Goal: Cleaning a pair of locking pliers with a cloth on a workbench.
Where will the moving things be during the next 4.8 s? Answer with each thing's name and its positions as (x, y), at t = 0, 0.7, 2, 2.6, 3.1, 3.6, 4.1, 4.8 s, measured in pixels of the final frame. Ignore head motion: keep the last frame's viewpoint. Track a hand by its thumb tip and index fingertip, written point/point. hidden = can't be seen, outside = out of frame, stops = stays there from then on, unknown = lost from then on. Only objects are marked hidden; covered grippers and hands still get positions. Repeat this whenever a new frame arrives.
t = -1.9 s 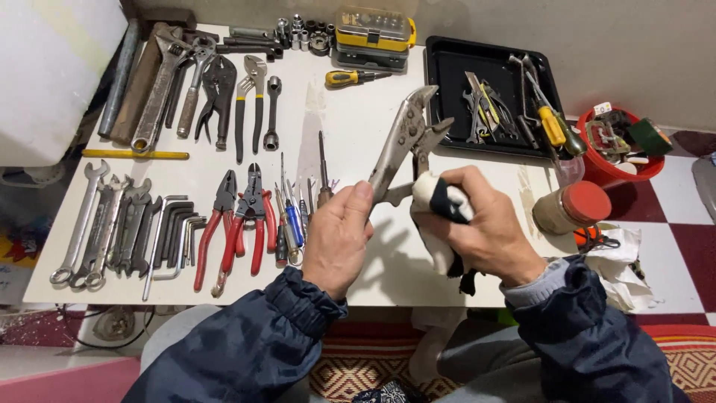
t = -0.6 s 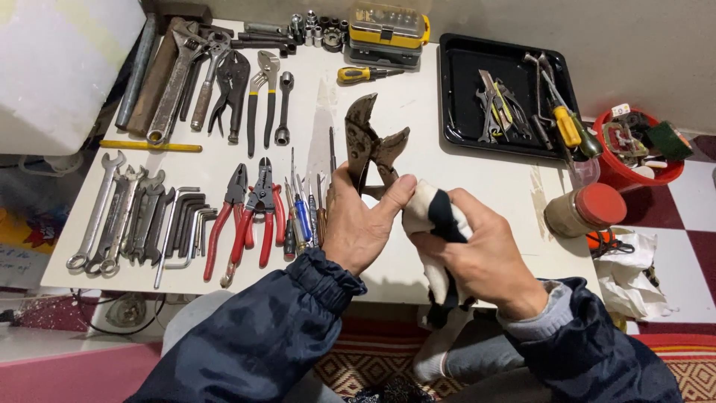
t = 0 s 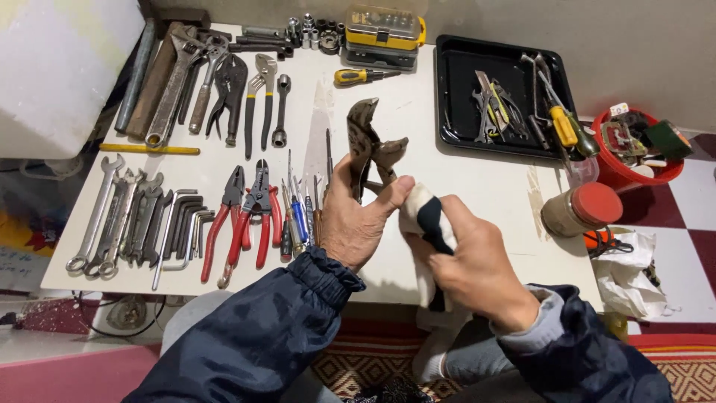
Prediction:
silver locking pliers: (373, 170) (365, 151) (386, 160) (393, 190) (396, 203) (398, 213) (397, 195) (401, 206)
black and white cloth: (428, 229) (409, 238) (397, 213) (412, 162) (393, 178) (390, 189) (427, 179) (423, 175)
left hand: (416, 185)/(375, 151) (373, 144)/(384, 135) (364, 160)/(396, 166) (415, 232)/(423, 204) (421, 233)/(423, 201) (425, 238)/(424, 200) (410, 240)/(422, 203) (416, 253)/(437, 236)
right hand: (406, 240)/(412, 216) (388, 237)/(399, 205) (391, 218)/(385, 204) (414, 177)/(410, 163) (418, 189)/(394, 178) (406, 192)/(380, 177) (418, 186)/(410, 170) (410, 158)/(414, 150)

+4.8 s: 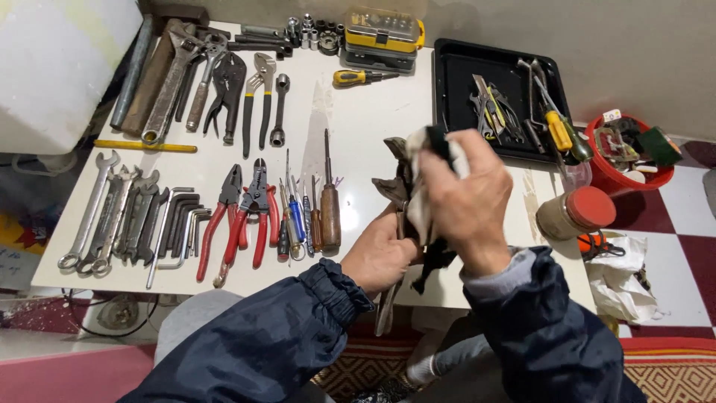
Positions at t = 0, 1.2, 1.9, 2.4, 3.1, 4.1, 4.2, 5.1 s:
silver locking pliers: (403, 207) (405, 205) (427, 234) (441, 236) (439, 236) (433, 232) (430, 233) (431, 243)
black and white cloth: (427, 177) (427, 181) (457, 201) (465, 195) (466, 196) (446, 196) (441, 200) (422, 221)
left hand: (417, 255)/(438, 238) (416, 257)/(431, 241) (426, 277)/(438, 281) (438, 247)/(421, 255) (441, 248)/(419, 255) (432, 247)/(427, 244) (429, 248)/(423, 244) (433, 246)/(423, 249)
right hand: (415, 160)/(419, 152) (427, 164)/(419, 159) (439, 184)/(430, 159) (453, 172)/(452, 165) (454, 178)/(459, 163) (441, 187)/(440, 176) (437, 202)/(435, 192) (436, 225)/(418, 213)

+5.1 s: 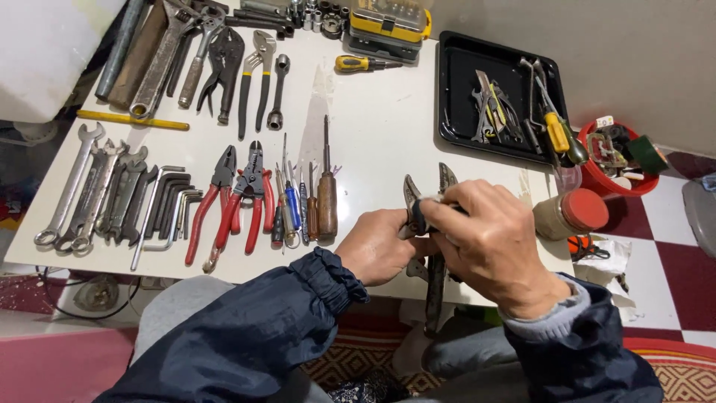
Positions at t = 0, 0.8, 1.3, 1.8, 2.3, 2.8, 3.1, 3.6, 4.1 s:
silver locking pliers: (430, 237) (425, 236) (426, 231) (423, 235) (420, 209) (415, 193) (414, 182) (403, 178) (411, 182)
black and white cloth: (423, 215) (419, 212) (421, 204) (416, 209) (438, 229) (440, 221) (447, 229) (446, 226) (449, 215)
left hand: (432, 241)/(421, 243) (414, 236)/(405, 244) (424, 236)/(412, 240) (421, 230)/(411, 232) (425, 233)/(412, 226) (416, 206)/(410, 219) (406, 173)/(406, 209) (384, 148)/(404, 203) (406, 174)/(402, 212)
right hand: (436, 219)/(420, 207) (433, 212)/(416, 206) (439, 205)/(423, 200) (432, 210)/(416, 203) (435, 227)/(428, 217) (433, 224)/(428, 216) (430, 227)/(435, 214) (420, 222)/(434, 210) (416, 202)/(433, 184)

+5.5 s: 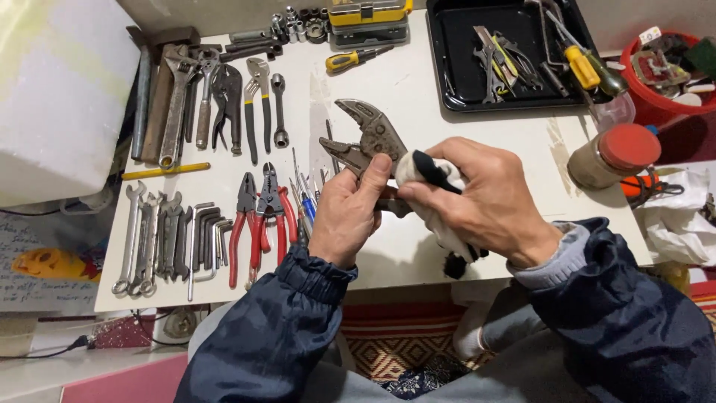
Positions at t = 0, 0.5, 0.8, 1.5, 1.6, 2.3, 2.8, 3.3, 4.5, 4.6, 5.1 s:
silver locking pliers: (387, 162) (379, 161) (386, 164) (366, 160) (370, 161) (369, 164) (372, 160) (372, 159) (359, 169) (355, 165) (358, 160)
black and white cloth: (434, 190) (456, 217) (436, 198) (414, 193) (397, 200) (406, 184) (402, 185) (391, 195) (415, 218) (409, 222) (451, 195)
left hand: (376, 158)/(382, 189) (366, 153)/(373, 184) (375, 159)/(379, 186) (344, 151)/(367, 183) (348, 151)/(372, 183) (341, 153)/(382, 179) (344, 159)/(382, 174) (341, 162)/(374, 188) (382, 141)/(380, 168) (357, 143)/(368, 163) (335, 144)/(370, 114)
right hand: (404, 191)/(418, 173) (429, 222)/(437, 207) (409, 197)/(418, 184) (424, 189)/(421, 177) (414, 201)/(406, 186) (421, 183)/(411, 181) (410, 189)/(407, 186) (397, 203)/(392, 195) (414, 227)/(411, 213) (407, 228)/(407, 209) (437, 174)/(433, 155)

